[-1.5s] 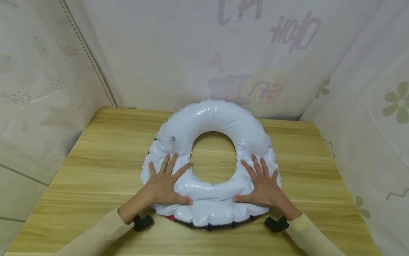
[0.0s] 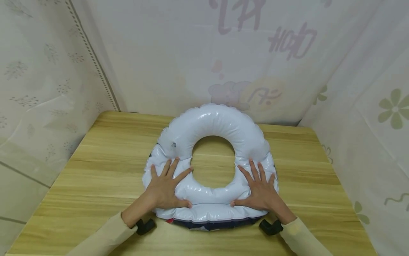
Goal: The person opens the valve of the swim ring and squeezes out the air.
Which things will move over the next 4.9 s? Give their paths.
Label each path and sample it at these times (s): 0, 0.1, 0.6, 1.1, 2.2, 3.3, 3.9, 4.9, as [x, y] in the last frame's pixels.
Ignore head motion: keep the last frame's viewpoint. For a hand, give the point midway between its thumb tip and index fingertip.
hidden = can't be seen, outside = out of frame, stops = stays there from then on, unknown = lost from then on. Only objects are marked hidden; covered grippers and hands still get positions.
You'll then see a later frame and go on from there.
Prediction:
white inflatable swim ring: [212, 166] [212, 167] [212, 170] [213, 171] [213, 174] [214, 177] hidden [214, 177]

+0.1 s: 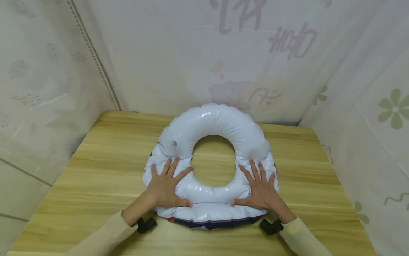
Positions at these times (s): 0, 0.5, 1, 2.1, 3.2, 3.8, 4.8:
white inflatable swim ring: [212, 166] [212, 169] [213, 171] [213, 173] [214, 176] hidden [214, 176]

